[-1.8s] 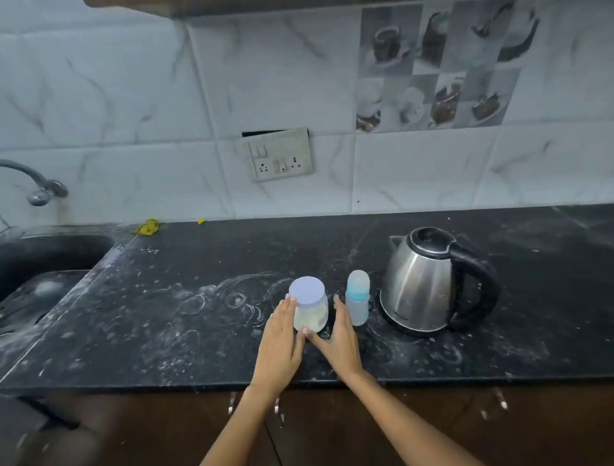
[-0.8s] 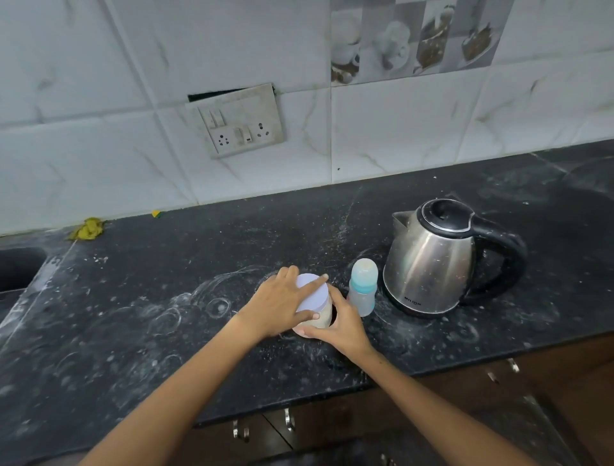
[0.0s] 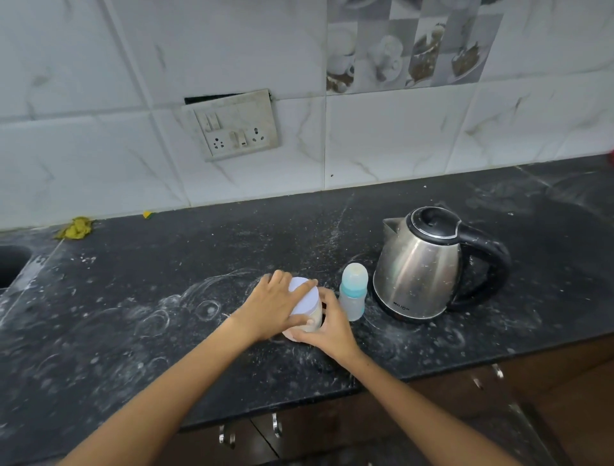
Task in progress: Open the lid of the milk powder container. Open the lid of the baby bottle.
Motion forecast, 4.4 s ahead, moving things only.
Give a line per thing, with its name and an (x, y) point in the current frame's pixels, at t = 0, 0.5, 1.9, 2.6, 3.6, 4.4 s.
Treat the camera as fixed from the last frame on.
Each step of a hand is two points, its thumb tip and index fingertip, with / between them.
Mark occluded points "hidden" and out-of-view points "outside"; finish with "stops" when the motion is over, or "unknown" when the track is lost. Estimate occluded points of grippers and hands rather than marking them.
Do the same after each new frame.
round lavender jar lid: (302, 295) (303, 296) (303, 292) (302, 290) (274, 357) (276, 351)
baby bottle cap with blue ring: (354, 280) (354, 280) (354, 280) (354, 280) (354, 280) (354, 253)
left hand: (314, 315)/(315, 273) (302, 313)/(324, 284) (310, 317)/(318, 265) (300, 312)/(316, 278) (291, 358)/(281, 335) (355, 271)/(349, 230)
right hand: (286, 333)/(309, 293) (288, 334)/(302, 296) (281, 335)/(303, 293) (282, 335)/(303, 292) (339, 338)/(346, 319) (349, 287)/(347, 269)

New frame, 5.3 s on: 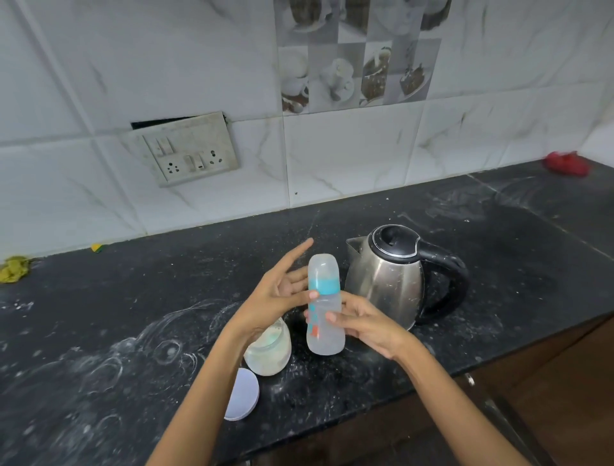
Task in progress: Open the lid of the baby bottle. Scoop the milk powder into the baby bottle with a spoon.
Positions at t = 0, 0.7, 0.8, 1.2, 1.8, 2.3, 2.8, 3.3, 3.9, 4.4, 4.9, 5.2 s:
baby bottle cap with blue ring: (323, 275) (323, 285) (321, 282) (304, 292) (313, 377) stops
left hand: (320, 297)/(316, 249) (338, 302)/(324, 270) (342, 296)/(321, 264) (327, 299)/(301, 272) (333, 392)/(319, 364) (324, 390)/(309, 353) (285, 359)/(241, 321) (283, 367)/(255, 322) (280, 373)/(255, 324) (281, 377)/(262, 323) (281, 377)/(270, 322) (281, 377)/(267, 322)
right hand: (322, 316)/(312, 299) (318, 328)/(322, 298) (315, 330)/(325, 298) (301, 334)/(332, 307) (342, 358)/(359, 331) (342, 349)/(349, 330) (279, 312)/(278, 301) (274, 348)/(263, 343) (274, 351)/(271, 351) (296, 329)/(285, 341) (301, 342)/(297, 356) (291, 351)/(281, 357)

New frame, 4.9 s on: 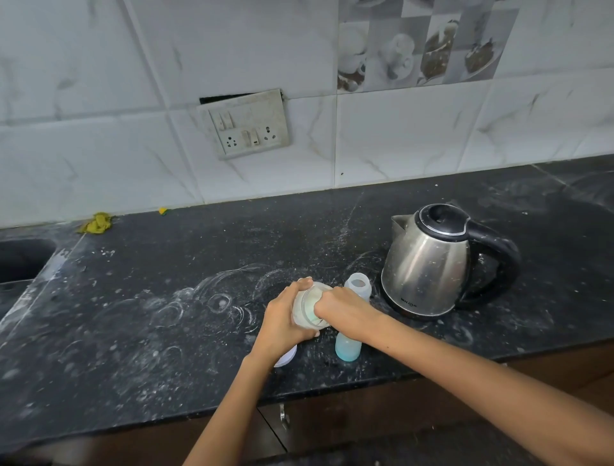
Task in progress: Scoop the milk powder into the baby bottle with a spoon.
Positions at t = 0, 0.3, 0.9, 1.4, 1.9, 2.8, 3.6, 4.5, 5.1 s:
clear baby bottle: (358, 288) (358, 288) (358, 288) (358, 288) (358, 288) (362, 283) (374, 283) stops
small light blue scoop: hidden hidden (327, 302) (318, 294) (375, 272) (377, 281) (380, 274) (383, 274) (383, 279)
left hand: (319, 335)/(312, 285) (319, 335)/(310, 284) (319, 330)/(305, 284) (321, 323)/(299, 285) (357, 293)/(331, 261) (364, 295)/(336, 252) (382, 300)/(371, 272) stops
right hand: (340, 306)/(336, 317) (331, 312)/(320, 317) (345, 307)/(345, 301) (337, 297)/(337, 294) (395, 281)/(397, 276) (399, 283)/(400, 278) (398, 282)/(387, 272) (413, 282)/(394, 273) (413, 284)/(395, 278)

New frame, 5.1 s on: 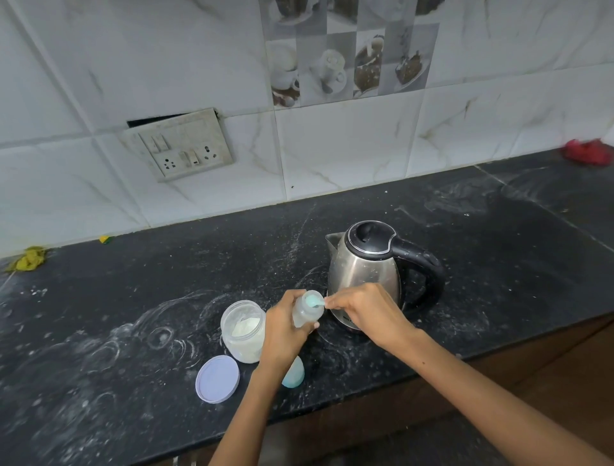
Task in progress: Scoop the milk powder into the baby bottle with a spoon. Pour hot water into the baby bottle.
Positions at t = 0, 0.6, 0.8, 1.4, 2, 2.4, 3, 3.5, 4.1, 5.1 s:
clear baby bottle: (306, 311) (311, 312) (310, 311) (311, 320) (303, 335) (303, 335) (303, 335) (311, 322) (330, 312) (327, 291)
small light blue scoop: (318, 302) (320, 304) (319, 299) (328, 300) (260, 308) (250, 320) stops
steel electric kettle: (368, 272) (368, 272) (368, 272) (368, 272) (368, 272) (368, 272) (368, 272) (368, 272) (369, 277) (401, 282)
left hand: (319, 324)/(308, 295) (323, 324)/(313, 297) (321, 323)/(311, 295) (326, 333)/(303, 302) (266, 368)/(256, 351) (277, 376)/(266, 358) (303, 379)/(294, 345) (328, 330)/(290, 299) (337, 318)/(310, 299) (332, 312)/(321, 282)
right hand: (344, 305)/(325, 301) (342, 302)/(323, 297) (345, 303)/(326, 297) (337, 306)/(339, 296) (266, 310)/(267, 301) (281, 307)/(281, 302) (336, 338)/(336, 333) (361, 315)/(358, 310) (401, 267)/(405, 241) (387, 251)/(376, 219)

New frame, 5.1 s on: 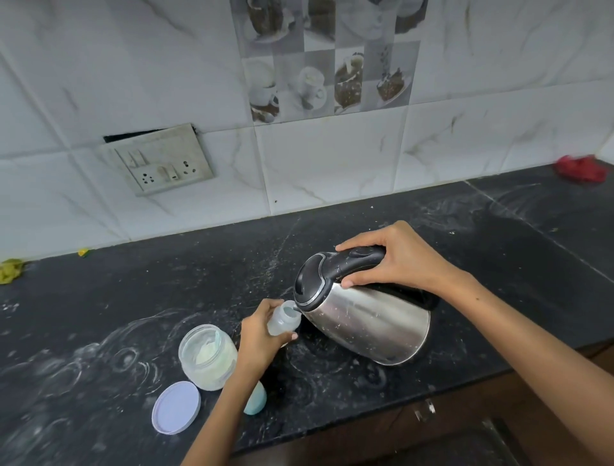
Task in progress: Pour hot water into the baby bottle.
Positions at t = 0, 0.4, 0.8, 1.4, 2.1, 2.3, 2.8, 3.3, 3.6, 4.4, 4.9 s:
clear baby bottle: (283, 321) (284, 321) (284, 323) (285, 325) (286, 326) (286, 327) (285, 328) (285, 330) (285, 330) (289, 332) (275, 330)
steel electric kettle: (365, 310) (365, 308) (367, 307) (370, 305) (371, 304) (371, 306) (371, 307) (370, 304) (371, 304) (363, 304) (340, 303)
left hand: (298, 338)/(287, 306) (299, 341)/(288, 308) (297, 342)/(288, 311) (297, 347)/(290, 315) (298, 347)/(289, 316) (298, 346)/(290, 315) (298, 346)/(289, 317) (299, 346)/(289, 317) (298, 346)/(289, 316) (300, 342)/(285, 315) (286, 338)/(268, 313)
right hand: (341, 283)/(334, 247) (333, 281)/(323, 247) (329, 283)/(319, 250) (331, 281)/(321, 249) (330, 278)/(320, 246) (329, 278)/(319, 246) (328, 279)/(317, 246) (325, 277)/(316, 245) (325, 277)/(315, 244) (352, 275)/(344, 238) (362, 285)/(372, 253)

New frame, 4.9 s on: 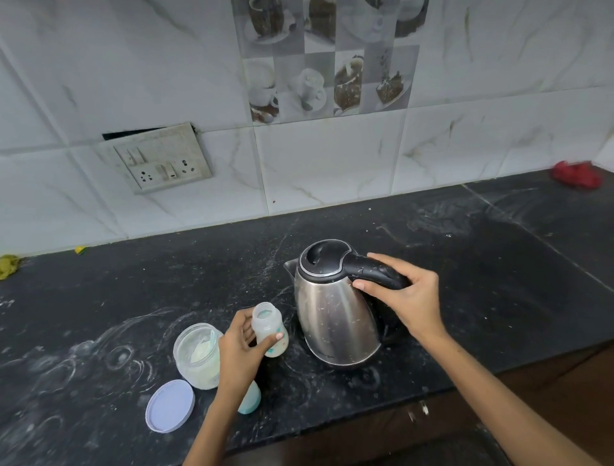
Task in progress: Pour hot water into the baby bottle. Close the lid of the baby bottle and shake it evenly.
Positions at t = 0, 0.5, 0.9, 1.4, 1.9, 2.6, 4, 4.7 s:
clear baby bottle: (270, 330) (264, 331) (230, 363) (178, 414) (218, 398) (217, 367) (223, 364) (234, 375)
baby bottle cap with blue ring: (249, 398) (249, 398) (249, 398) (250, 379) (208, 351) (209, 313) (212, 304) (223, 317)
left hand: (281, 338)/(264, 313) (277, 340)/(259, 315) (248, 374)/(222, 345) (199, 417)/(174, 383) (234, 394)/(212, 362) (227, 365)/(209, 326) (221, 323)/(214, 279) (223, 322)/(234, 285)
right hand: (357, 286)/(368, 254) (352, 298)/(368, 270) (303, 346)/(302, 333) (236, 395)/(243, 354) (202, 375)/(197, 325) (205, 388)/(219, 335) (214, 363)/(216, 324) (224, 382)/(232, 333)

